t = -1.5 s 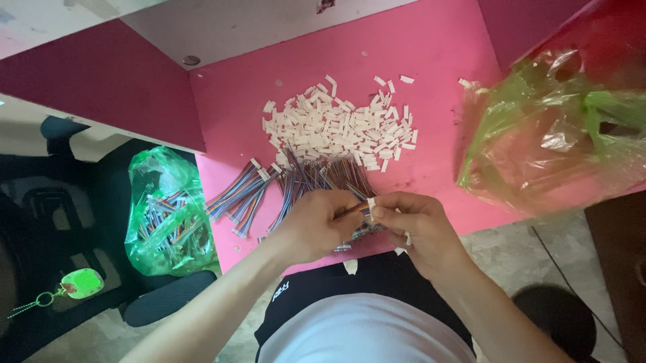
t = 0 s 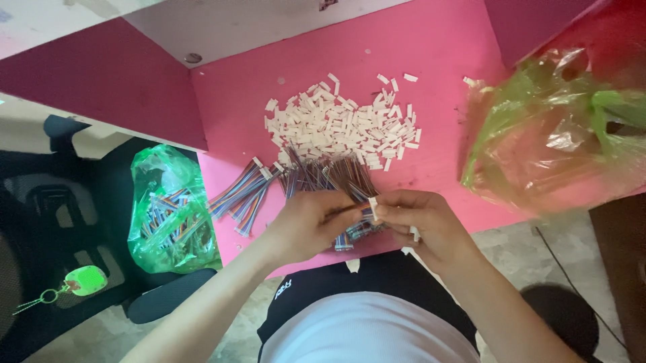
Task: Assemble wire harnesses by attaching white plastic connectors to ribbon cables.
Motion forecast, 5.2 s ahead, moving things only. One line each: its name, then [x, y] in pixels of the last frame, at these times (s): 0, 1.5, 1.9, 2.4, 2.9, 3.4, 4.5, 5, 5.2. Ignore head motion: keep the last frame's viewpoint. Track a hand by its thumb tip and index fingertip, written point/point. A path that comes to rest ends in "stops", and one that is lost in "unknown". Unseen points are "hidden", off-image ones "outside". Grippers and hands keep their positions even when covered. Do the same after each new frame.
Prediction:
multicolored ribbon cable: [345, 212] [243, 169] stops
white plastic connector: [373, 208] [256, 135] stops
multicolored ribbon cable: hidden hidden [368, 195] [364, 189] [375, 156] [359, 170] [350, 248] [348, 246] [339, 252]
left hand: [354, 216]/[350, 214] [310, 175]/[301, 160] [351, 211]/[349, 206] [360, 208]/[365, 208] [379, 194]/[380, 198] [369, 176]/[377, 183] [382, 205]/[390, 212] [375, 203]/[387, 208] [376, 205]/[383, 213]
right hand: [384, 208]/[377, 206] [383, 207]/[397, 200] [379, 208]/[394, 190] [392, 207]/[393, 216] [390, 210]/[383, 219] [381, 221]/[379, 231] [388, 180]/[378, 196] [398, 177]/[398, 206] [388, 182]/[382, 209]

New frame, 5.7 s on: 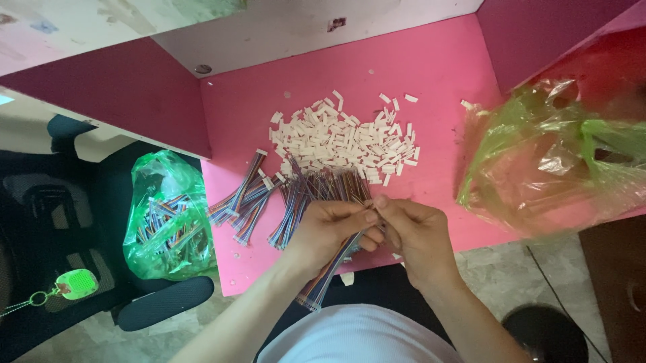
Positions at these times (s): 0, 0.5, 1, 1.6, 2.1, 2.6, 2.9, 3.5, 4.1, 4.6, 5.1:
multicolored ribbon cable: [338, 259] [337, 258] [347, 260] [354, 244] [330, 250] [328, 257] [319, 248] [314, 242] stops
handful of white plastic connectors: hidden hidden [392, 217] [397, 212] [392, 221] [392, 233] [386, 230] [397, 238] [404, 242] [407, 240] [412, 225]
left hand: [371, 213]/[379, 220] [368, 221]/[375, 230] [373, 229]/[385, 234] [364, 212]/[377, 218] [364, 224]/[373, 228] [365, 236]/[372, 245] [364, 231]/[369, 242] [357, 230]/[360, 238] [361, 233]/[360, 244] stops
right hand: [386, 200]/[373, 206] [388, 208]/[378, 220] [404, 206]/[381, 197] [396, 187]/[385, 180] [386, 215]/[370, 205] [390, 214]/[373, 221] [393, 208]/[375, 207] [385, 214]/[376, 215] [389, 225]/[374, 218] [387, 223]/[375, 213] [384, 227]/[376, 221]

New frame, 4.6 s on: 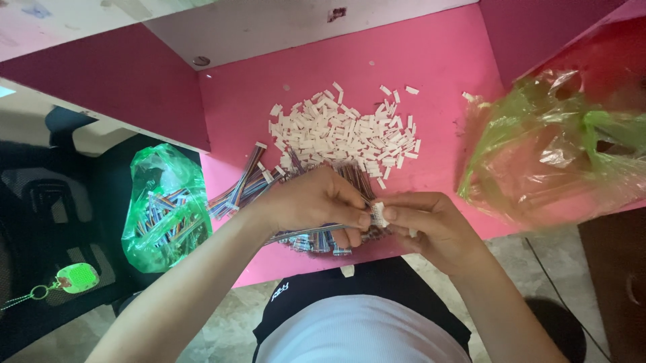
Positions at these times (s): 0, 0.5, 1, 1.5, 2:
multicolored ribbon cable: [318, 229] [319, 233] [333, 227] [343, 213] [350, 209]
handful of white plastic connectors: [412, 231] [417, 216] [412, 220] [409, 213] [406, 210]
left hand: [366, 222]/[363, 230] [366, 223]/[366, 232] [370, 219]/[365, 231] [368, 218]/[360, 234] [365, 215]/[358, 216]

